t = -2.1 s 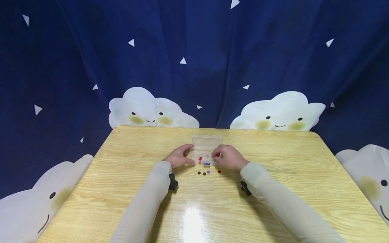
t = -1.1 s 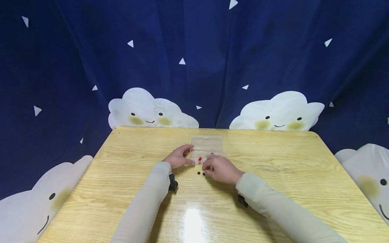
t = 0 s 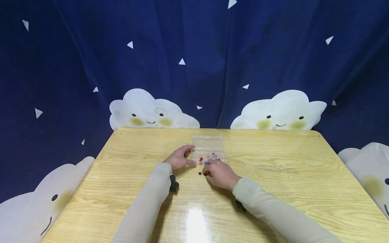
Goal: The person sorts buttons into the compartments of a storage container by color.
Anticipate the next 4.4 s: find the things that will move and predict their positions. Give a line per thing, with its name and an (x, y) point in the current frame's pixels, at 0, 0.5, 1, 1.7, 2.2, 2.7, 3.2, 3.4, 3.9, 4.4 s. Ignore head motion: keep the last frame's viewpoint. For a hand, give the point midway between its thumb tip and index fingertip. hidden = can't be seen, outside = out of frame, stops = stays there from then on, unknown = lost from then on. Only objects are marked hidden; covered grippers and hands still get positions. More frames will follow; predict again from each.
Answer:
dark brown button: (205, 174) (205, 175) (206, 176) (203, 174) (204, 171) (207, 165) (213, 159) (216, 157) (220, 154) (222, 155)
right hand: (206, 176) (207, 174) (208, 176) (205, 173) (206, 170) (209, 165) (216, 159) (218, 156) (222, 154) (224, 155)

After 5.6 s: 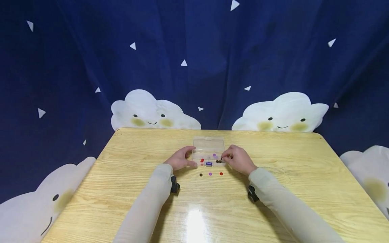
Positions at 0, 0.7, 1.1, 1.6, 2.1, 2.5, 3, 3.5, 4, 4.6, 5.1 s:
red button: (221, 173) (221, 173) (221, 173) (221, 173) (221, 173) (221, 173) (221, 173) (221, 173) (221, 174) (223, 171) (223, 164)
right hand: (223, 159) (223, 159) (223, 158) (219, 161) (221, 171) (223, 173) (222, 174) (223, 174) (224, 175) (225, 171) (225, 164)

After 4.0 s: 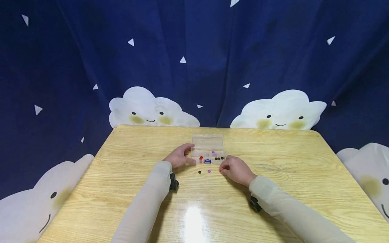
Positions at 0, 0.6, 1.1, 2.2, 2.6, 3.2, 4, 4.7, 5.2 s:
red button: (220, 171) (222, 168) (222, 162) (219, 153) (215, 152) (209, 153) (201, 157) stops
right hand: (223, 172) (223, 169) (224, 162) (221, 154) (217, 153) (211, 153) (204, 156) stops

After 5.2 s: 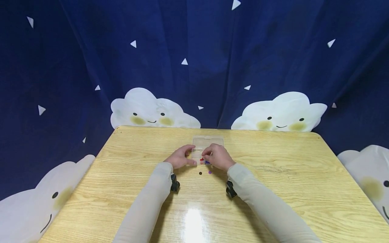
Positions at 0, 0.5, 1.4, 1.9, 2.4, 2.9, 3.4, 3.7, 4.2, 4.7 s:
right hand: (205, 156) (208, 156) (207, 167) (203, 171) (201, 173) (202, 173) (203, 174) (203, 174) (203, 172) (202, 169)

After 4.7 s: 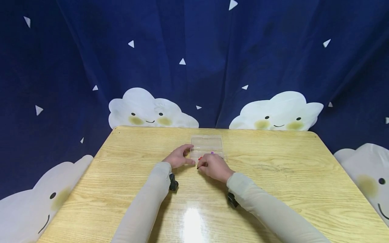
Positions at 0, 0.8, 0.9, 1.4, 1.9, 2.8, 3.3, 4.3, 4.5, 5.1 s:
dark brown button: (198, 168) (200, 164) (200, 163) (208, 158) (216, 154) (217, 155) (217, 156) hidden hidden hidden
right hand: (200, 169) (202, 164) (203, 163) (210, 158) (218, 155) (219, 155) (219, 156) (217, 158) (215, 160) (213, 168)

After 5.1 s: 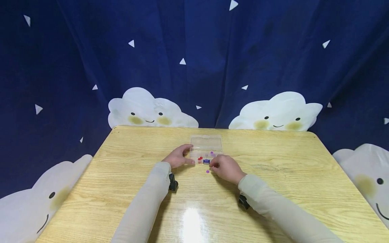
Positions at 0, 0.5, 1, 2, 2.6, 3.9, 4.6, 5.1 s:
purple button: (207, 171) (207, 171) (208, 172) (208, 172) (209, 172) (213, 158) (217, 152) (216, 150)
right hand: (212, 168) (210, 172) (209, 172) (210, 172) (210, 172) (215, 159) (219, 153) (218, 150)

